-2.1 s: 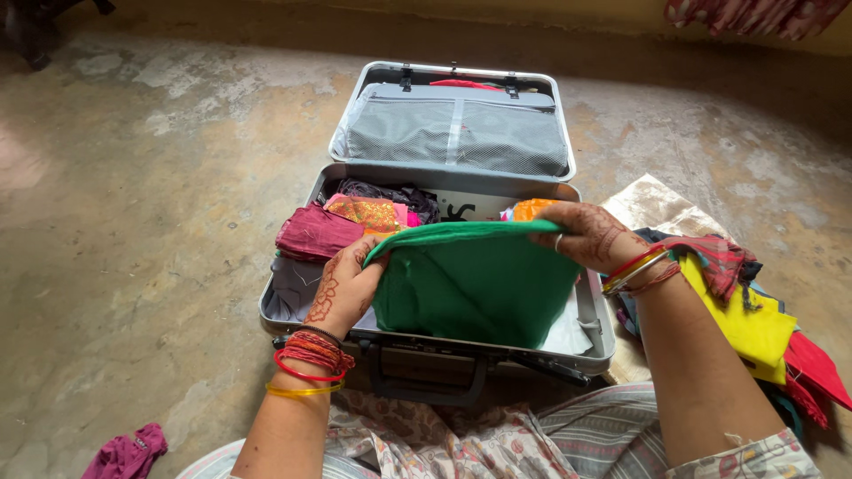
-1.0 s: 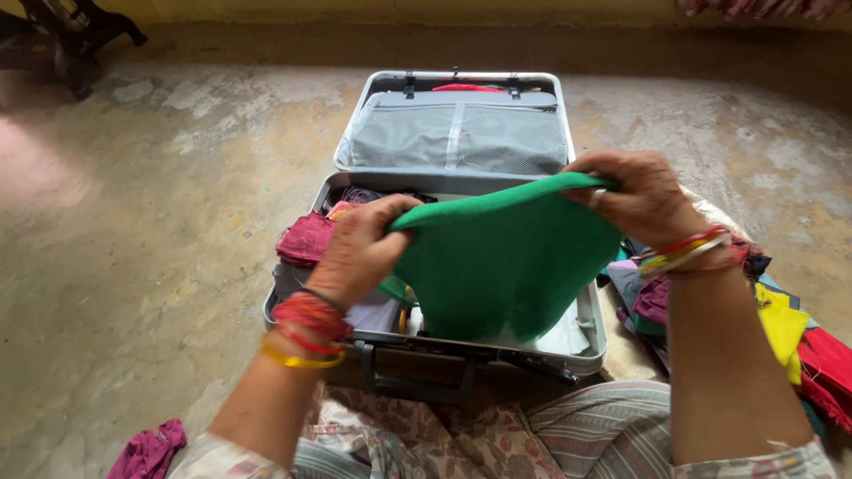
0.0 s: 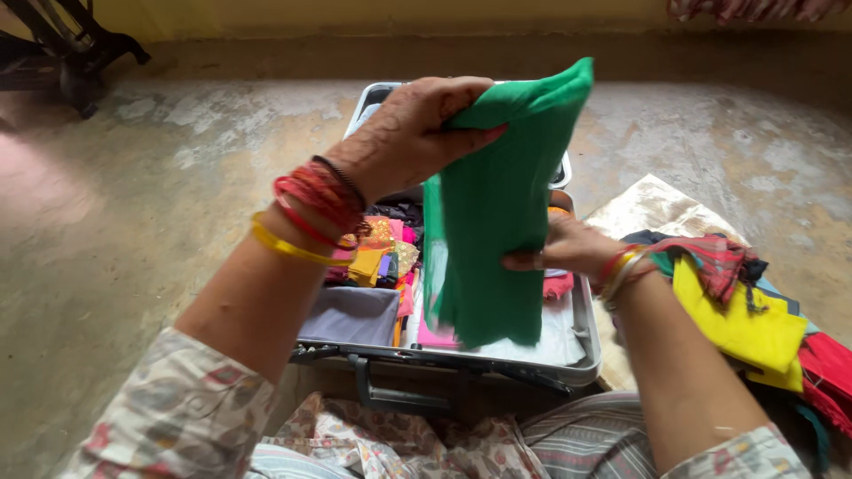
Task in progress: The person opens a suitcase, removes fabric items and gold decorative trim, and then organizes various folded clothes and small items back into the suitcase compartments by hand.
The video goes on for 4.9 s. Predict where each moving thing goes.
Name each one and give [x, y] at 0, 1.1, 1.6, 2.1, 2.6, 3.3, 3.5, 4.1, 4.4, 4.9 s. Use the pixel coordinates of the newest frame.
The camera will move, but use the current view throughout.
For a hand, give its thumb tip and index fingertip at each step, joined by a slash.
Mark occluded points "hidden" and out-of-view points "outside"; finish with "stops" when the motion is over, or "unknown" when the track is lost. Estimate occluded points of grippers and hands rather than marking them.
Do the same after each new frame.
green cloth: [495, 213] [383, 225] [364, 228] stops
small pink folded cloth: [435, 333] [435, 333] [435, 333] [451, 290] [397, 294] [408, 303] [419, 317] [440, 335] [450, 343] [445, 356]
small yellow folded cloth: [490, 321] [490, 321] [490, 321] [490, 321] [490, 321] [472, 290] [445, 290] [435, 303] [470, 292] [449, 335]
left hand: [496, 144]/[519, 110] [347, 214]/[352, 195] [396, 227]/[392, 206] [397, 303]/[406, 296] [395, 296]/[402, 289] [405, 306]/[409, 294] [414, 317]/[415, 306] [422, 326]/[423, 320] [438, 338]/[425, 321] [444, 335]/[437, 338]
right hand: [511, 246]/[497, 214] [562, 221]/[570, 198] [503, 317]/[487, 287] [469, 288]/[467, 285] [445, 304]/[442, 293] [481, 297]/[481, 289] [457, 302]/[457, 286] [445, 332]/[445, 320] [474, 315]/[478, 311] [451, 368]/[461, 351]

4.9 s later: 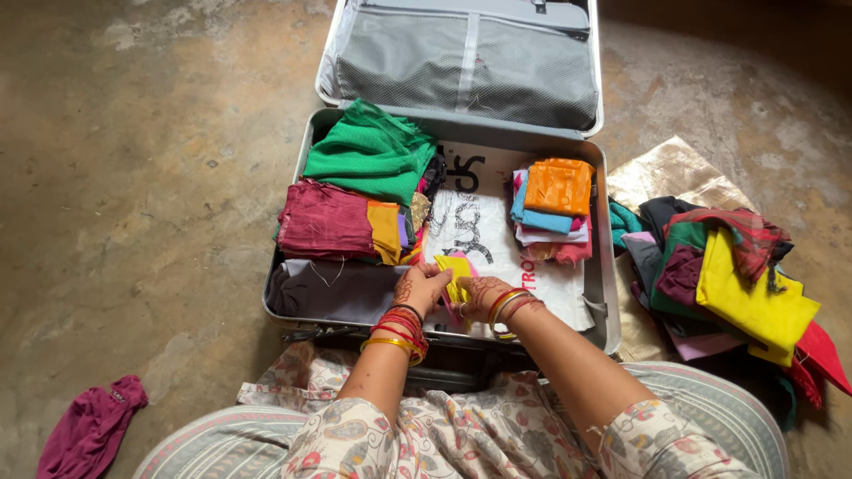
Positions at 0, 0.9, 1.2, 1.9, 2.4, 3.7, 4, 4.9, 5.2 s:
small pink folded cloth: [453, 299] hidden hidden hidden hidden hidden [489, 261] hidden hidden
small yellow folded cloth: [455, 277] [462, 296] [475, 277] [473, 279] [486, 241] [468, 259] [465, 263] [452, 294] [452, 293]
shiny orange patterned cloth: [559, 186] [559, 186] [559, 186] [559, 186] [559, 186] [551, 191] [546, 158] [469, 259] [471, 259]
light blue folded cloth: [541, 217] [541, 217] [541, 217] [541, 217] [541, 217] [541, 217] [541, 217] [538, 192] [540, 175]
left hand: [450, 277]/[441, 278] [441, 283]/[446, 261] [464, 275]/[463, 268] [465, 266]/[459, 270] [476, 236]/[473, 244] [455, 254]/[453, 237] [452, 257]/[453, 240] stops
right hand: [454, 310]/[462, 292] [475, 353]/[478, 347] [468, 347]/[478, 350] [534, 245]/[536, 249] [510, 280]/[513, 278] [553, 220]/[545, 186] [562, 181]/[551, 156] [537, 240]/[529, 199] [554, 196]/[552, 187]

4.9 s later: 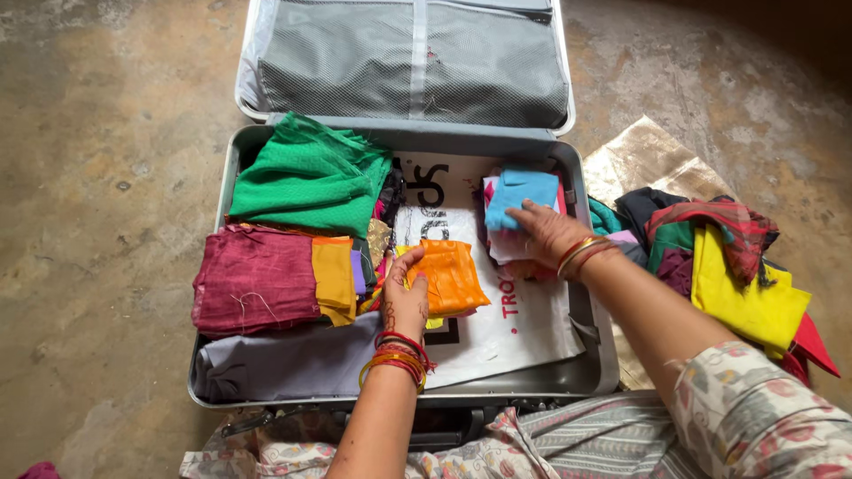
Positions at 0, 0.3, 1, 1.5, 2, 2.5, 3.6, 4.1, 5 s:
shiny orange patterned cloth: [447, 277] [449, 276] [450, 274] [467, 235] [463, 222] [458, 207] hidden hidden hidden
light blue folded cloth: [520, 200] [524, 183] [533, 153] [431, 262] [422, 193] [406, 200] [406, 200] [406, 200] hidden
magenta folded cloth: hidden [513, 217] [513, 217] [513, 217] [513, 217] [502, 225] [422, 190] [429, 194] hidden
pale lavender folded cloth: [513, 243] [513, 243] [513, 243] [513, 243] [513, 243] [513, 243] [513, 243] [518, 211] [432, 188]
left hand: [422, 278]/[422, 253] [422, 274]/[423, 252] [421, 269]/[421, 248] [420, 265]/[394, 237] [405, 254]/[390, 245] [409, 254]/[401, 247] [403, 257]/[415, 253] stops
right hand: [522, 253]/[510, 206] [538, 203]/[535, 191] [556, 161]/[542, 158] [451, 260]/[456, 215] [443, 218]/[468, 179] [488, 230]/[488, 203] [435, 226]/[420, 194] [516, 267]/[497, 211] [432, 240]/[415, 214]

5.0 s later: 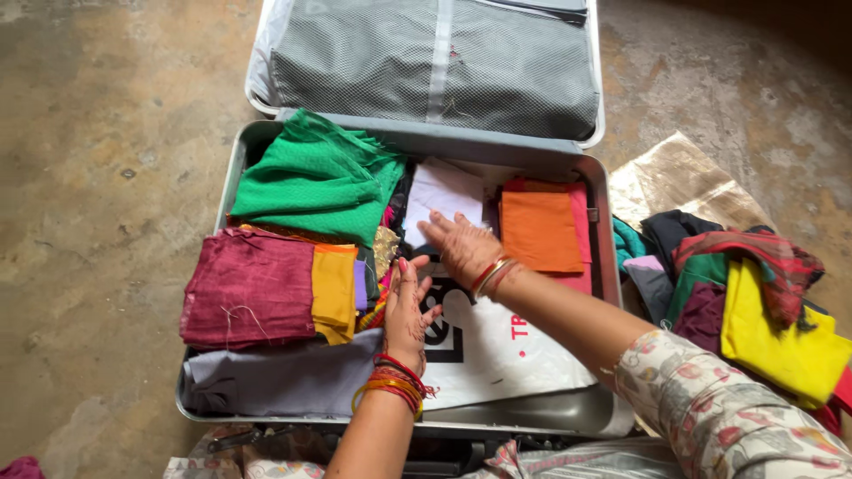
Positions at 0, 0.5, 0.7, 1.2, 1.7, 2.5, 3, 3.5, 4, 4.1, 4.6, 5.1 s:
rust orange folded cloth: [541, 230] [541, 230] [532, 226] [528, 220] [521, 174] [438, 200] [438, 200] [438, 200] [438, 200] hidden hidden hidden
coral red cloth with gold motifs: [580, 239] [580, 239] [580, 239] [580, 239] [580, 239] [540, 230] [540, 222] [556, 202] [462, 160] [413, 191] [426, 198] [444, 198]
left hand: [402, 265]/[421, 258] [403, 264]/[422, 259] [403, 261]/[422, 257] [446, 275]/[455, 280] [467, 292]/[474, 294] [469, 293]/[475, 296] [468, 292]/[474, 290] [471, 291]/[476, 289] [474, 292]/[476, 294] [474, 292]/[476, 297] [475, 292]/[476, 292] [440, 270]/[459, 284]
right hand: [440, 248]/[425, 218] [515, 257]/[506, 217] [548, 273]/[535, 227] [525, 265]/[530, 231] [541, 195]/[529, 183] [544, 263]/[536, 228] [540, 276]/[523, 225] [590, 204]/[567, 177] [509, 169]/[494, 140] [460, 220]/[434, 168] [448, 240]/[443, 216] [450, 240]/[447, 210]

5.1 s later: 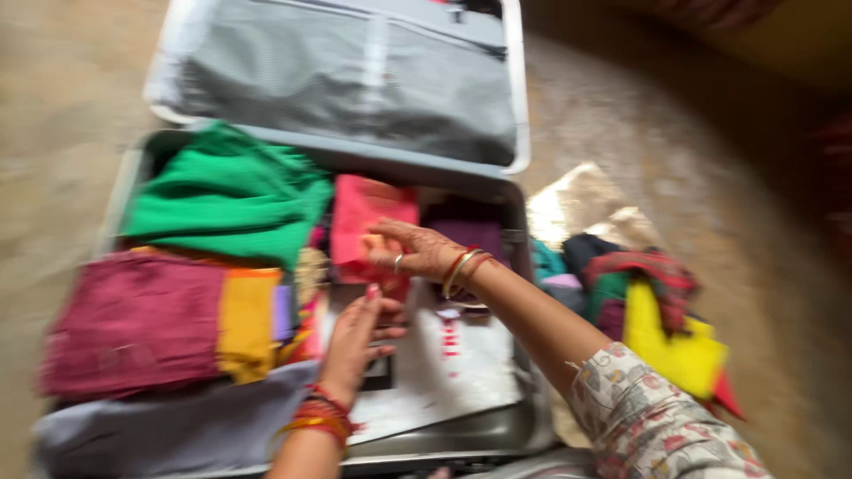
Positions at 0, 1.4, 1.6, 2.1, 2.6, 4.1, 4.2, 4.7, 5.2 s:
coral red cloth with gold motifs: [373, 229] [320, 283] stops
dark purple folded cloth: [463, 234] [463, 234] [461, 244] [452, 248] [366, 244] stops
beige folded cloth: hidden hidden hidden hidden [457, 245] [453, 251] [455, 252] [449, 255] [421, 190]
left hand: [370, 297]/[390, 310] [419, 303]/[416, 309] [414, 305]/[416, 311] [403, 311]/[411, 307] [409, 314]/[412, 328] stops
right hand: [380, 266]/[376, 235] [468, 290]/[472, 255] [464, 281]/[478, 241] [470, 269]/[463, 230] [391, 267]/[395, 225] [470, 277]/[467, 232] [469, 280]/[468, 240] [462, 275]/[464, 232] [451, 217]/[446, 175]

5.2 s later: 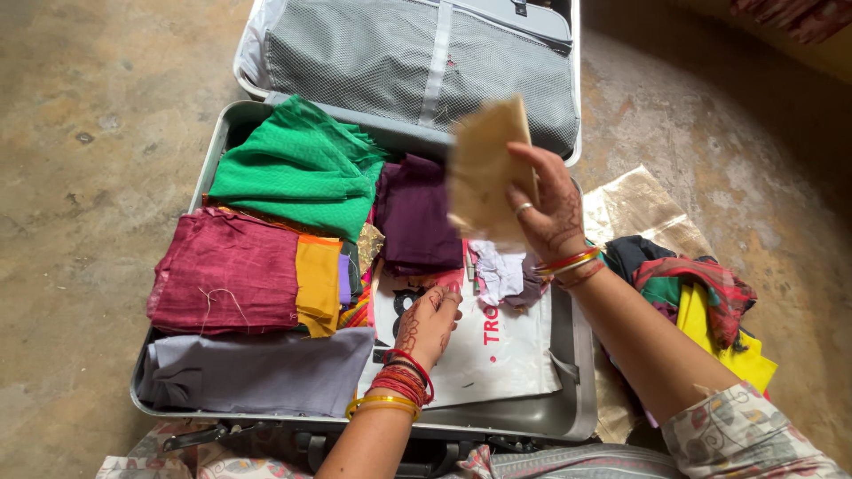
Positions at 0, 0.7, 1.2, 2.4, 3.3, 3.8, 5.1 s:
beige folded cloth: [489, 169] [409, 204] [439, 235] stops
crumpled white cloth: [498, 270] [498, 270] [496, 238] [417, 224] stops
dusty mauve cloth: [530, 282] [530, 282] [530, 282] [530, 282] [501, 247] [422, 213] [415, 222]
right hand: [512, 198]/[513, 157] [395, 259]/[386, 194] [492, 263]/[506, 229] [454, 231]/[449, 195] [519, 236]/[514, 206] [452, 200]/[452, 162] [505, 257]/[518, 214]

